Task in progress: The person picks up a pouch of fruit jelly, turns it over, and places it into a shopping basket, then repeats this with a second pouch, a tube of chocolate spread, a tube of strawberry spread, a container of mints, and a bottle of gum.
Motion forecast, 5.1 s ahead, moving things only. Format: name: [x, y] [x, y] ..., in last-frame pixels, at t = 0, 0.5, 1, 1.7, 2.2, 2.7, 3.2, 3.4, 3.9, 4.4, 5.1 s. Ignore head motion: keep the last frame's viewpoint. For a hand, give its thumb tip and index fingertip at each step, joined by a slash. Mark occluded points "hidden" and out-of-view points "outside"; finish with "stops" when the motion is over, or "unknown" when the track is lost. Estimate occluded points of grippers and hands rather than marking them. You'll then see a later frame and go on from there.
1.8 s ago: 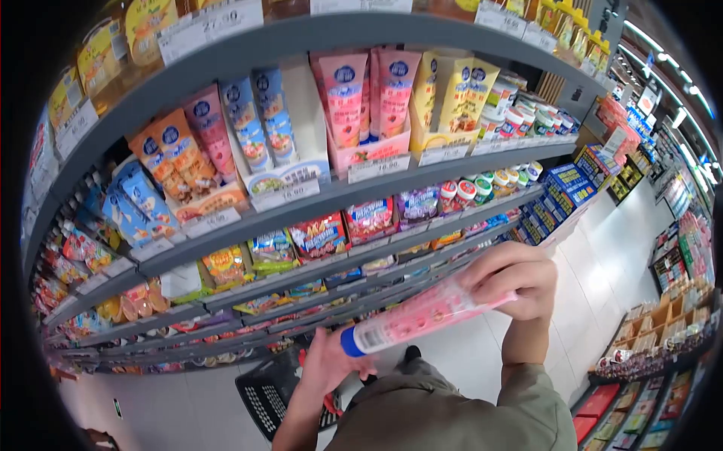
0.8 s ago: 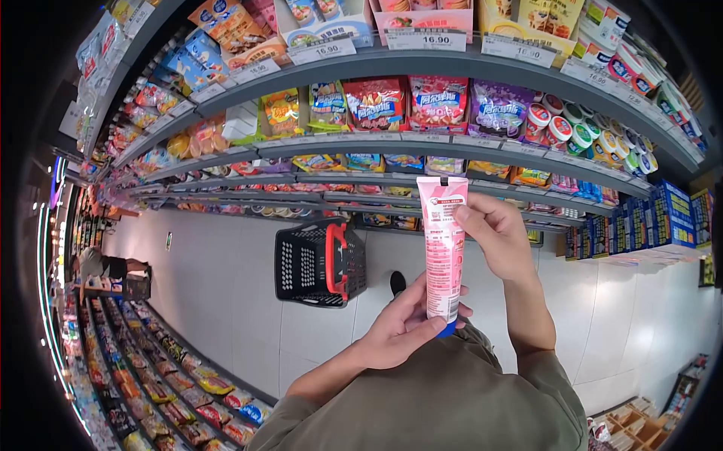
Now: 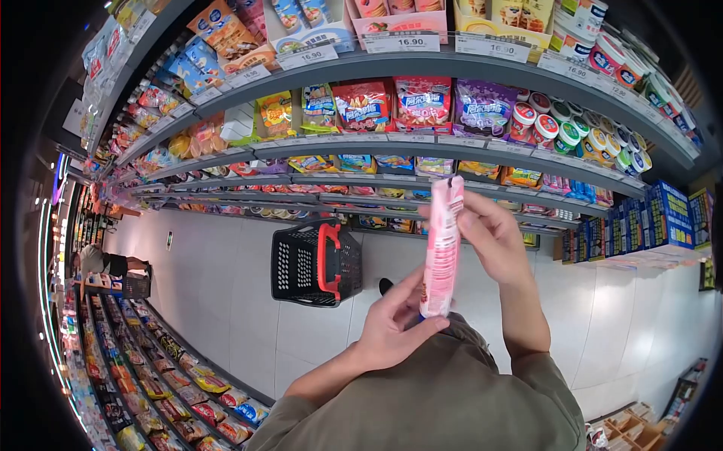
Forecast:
pink squeeze tube with blue cap: [442, 248] [435, 246] [366, 272] [266, 257] [337, 265] [329, 256] hidden hidden hidden hidden hidden
black shopping basket with red handle: [315, 263] [315, 263] [315, 263] [315, 263] [315, 263] [315, 263] [315, 263] [315, 263] [312, 265] [329, 263] [356, 265]
left hand: [443, 321]/[435, 262] [432, 305]/[439, 283] [341, 300]/[356, 294] [270, 335]/[282, 341] [321, 392]/[330, 398] [305, 367]/[311, 370] [265, 297]/[270, 300] [280, 276]/[285, 278] [326, 262]/[331, 273] [349, 267]/[350, 281] [404, 276]/[401, 294]
right hand: [456, 220]/[441, 197] [454, 191]/[408, 199] [373, 244]/[371, 246] [263, 255]/[272, 259] [331, 276]/[339, 278] [317, 271]/[327, 271] [254, 246]/[262, 248] [299, 261]/[305, 263] [427, 340]/[428, 337] [460, 324]/[458, 323] [475, 293]/[474, 293]

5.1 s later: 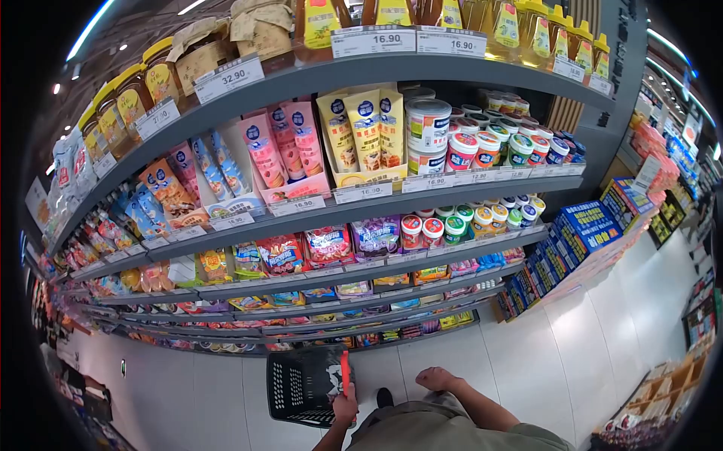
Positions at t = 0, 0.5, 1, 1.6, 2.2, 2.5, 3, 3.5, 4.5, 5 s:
black shopping basket with red handle: [308, 386] [323, 387] [333, 386] stops
white can with blue label: [428, 124] [428, 124] [428, 124] [428, 124] [429, 126] [434, 127] [466, 271] [432, 340] [456, 350] [394, 401]
left hand: [351, 385]/[354, 401] [378, 378]/[376, 394] [389, 377]/[392, 395] [389, 377]/[393, 395] [390, 378]/[393, 394] [389, 377]/[393, 394] [381, 367]/[396, 361] [400, 355]/[435, 339] [470, 368]/[453, 356] [377, 413]/[382, 400]
right hand: [419, 381]/[419, 381] [452, 370]/[450, 370] [441, 366]/[437, 364] [466, 147]/[476, 112] [422, 133]/[452, 93] [427, 135]/[453, 92] [495, 279]/[460, 209] [454, 349]/[417, 292] [484, 350]/[443, 321] [410, 407]/[376, 384]

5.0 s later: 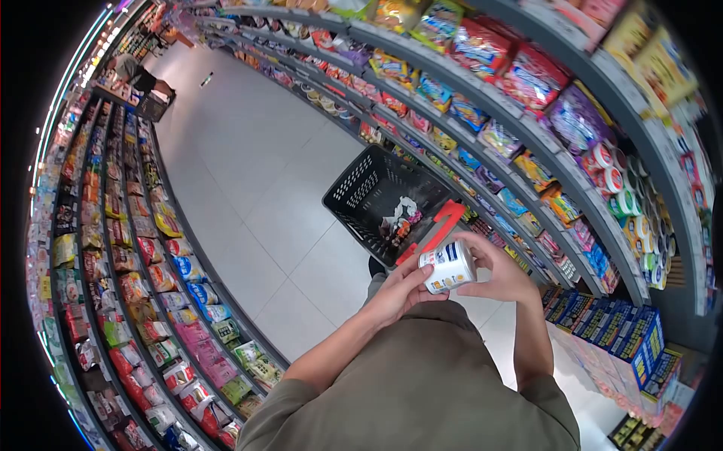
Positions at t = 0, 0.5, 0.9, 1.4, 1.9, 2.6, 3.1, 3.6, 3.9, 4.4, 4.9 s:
black shopping basket with red handle: [390, 206] [390, 206] [390, 206] [390, 206] [390, 206] [390, 201] [407, 219] [419, 226] [430, 233] [439, 244] [454, 257]
white can with blue label: [447, 267] [394, 190] [391, 208] [392, 217] hidden hidden hidden [473, 272] stops
left hand: [428, 262]/[440, 254] [321, 265]/[325, 272] [321, 344]/[325, 351] [324, 320]/[330, 326] [316, 269]/[319, 276] [433, 246]/[425, 257] [453, 256]/[437, 267] [469, 272]/[454, 283] [490, 283]/[476, 291] [492, 285]/[475, 287] [509, 302]/[492, 299]
right hand: [461, 290]/[459, 234] [387, 194]/[396, 175] [387, 211]/[391, 197] [393, 218]/[393, 206] [393, 173]/[395, 171] [449, 342]/[451, 341] [480, 364]/[479, 361] [499, 353]/[496, 350] [513, 344]/[513, 342] [545, 332]/[543, 330] [549, 336]/[546, 330]

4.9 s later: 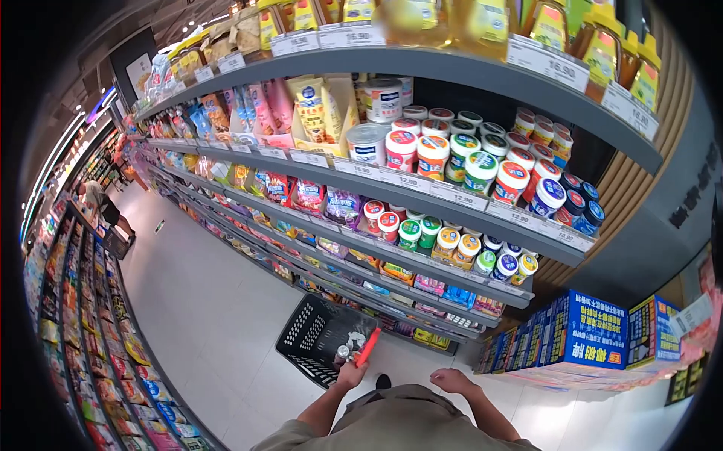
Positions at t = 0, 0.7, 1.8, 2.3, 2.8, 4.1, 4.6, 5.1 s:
pink gum container with white lid: [400, 151] [400, 151] [396, 143] [367, 291] [384, 312] [427, 360] [396, 369] [305, 356]
left hand: [369, 361]/[362, 365] [363, 375]/[357, 376] [329, 359]/[329, 369] [325, 308]/[361, 308] [346, 320]/[378, 317] [430, 391]/[421, 363] [397, 397]/[379, 375] [277, 360]/[298, 367]
right hand: [431, 380]/[432, 377] [390, 343]/[385, 329] [377, 147]/[395, 121] [365, 280]/[357, 243] [381, 301]/[375, 273] [458, 351]/[433, 334] [417, 365]/[388, 339] [292, 353]/[288, 333]

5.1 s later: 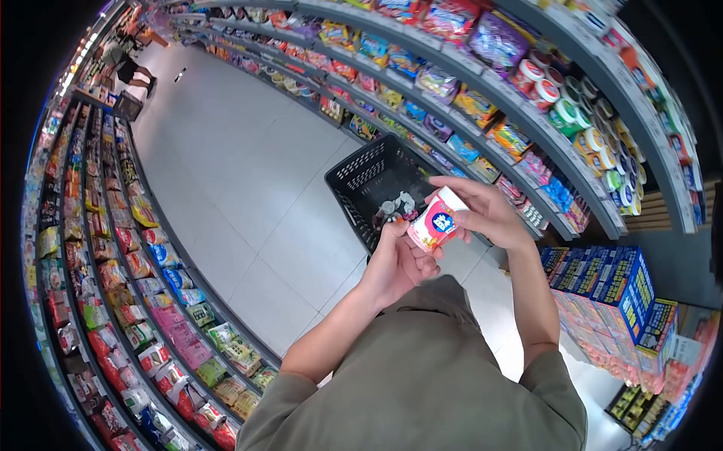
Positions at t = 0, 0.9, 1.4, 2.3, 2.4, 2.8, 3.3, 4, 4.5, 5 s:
black shopping basket with red handle: [378, 192] [378, 192] [378, 192] [378, 192] [378, 192] [389, 196] [391, 206] [400, 217] stops
pink gum container with white lid: [437, 220] [377, 183] hidden hidden hidden hidden hidden hidden hidden hidden
left hand: [404, 221]/[438, 236] [321, 310]/[333, 315] [347, 346]/[355, 350] [366, 228]/[372, 231] [396, 229]/[398, 230] [441, 255]/[424, 258] [455, 261]/[438, 260] [479, 268]/[459, 282] [476, 264]/[460, 278] [480, 268]/[464, 279]
right hand: [456, 218]/[438, 183] [376, 186]/[382, 176] [366, 211]/[367, 203] [439, 194]/[439, 190] [459, 223]/[458, 220] [500, 307]/[499, 301] [521, 318]/[519, 312] [557, 292]/[553, 282] [694, 289]/[699, 276] unknown

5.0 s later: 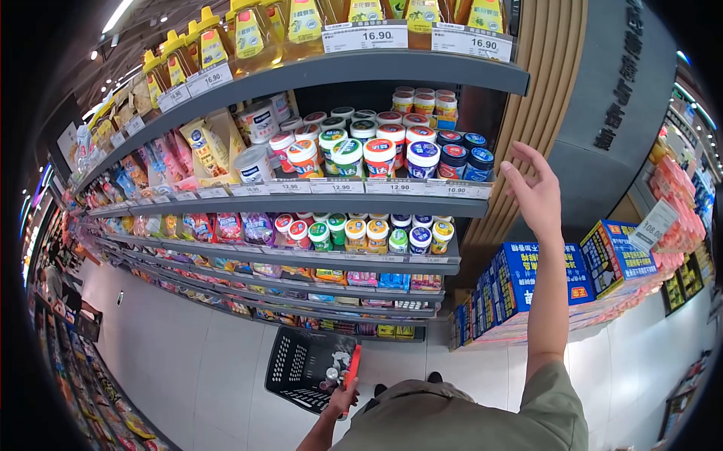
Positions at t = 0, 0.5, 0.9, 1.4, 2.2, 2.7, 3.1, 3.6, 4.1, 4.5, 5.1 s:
blue gum bottle with dark lid: [479, 165] [493, 158] [446, 277] [398, 319] [401, 327] [433, 326] [430, 337] [423, 348] stops
left hand: [357, 381]/[357, 394] [354, 380]/[355, 392] [355, 331]/[383, 337] [371, 322]/[407, 325] [378, 330]/[409, 335] [416, 329]/[445, 328] [421, 340]/[447, 337] [415, 355]/[439, 348] stops
right hand: [504, 168]/[513, 148] [500, 154]/[513, 140] [463, 258]/[445, 239] [402, 305]/[400, 288] [401, 314]/[409, 304] [441, 312]/[433, 296] [437, 323]/[425, 315] [507, 150]/[501, 121] [477, 152]/[479, 131] [475, 154]/[469, 129] [476, 152]/[480, 131]

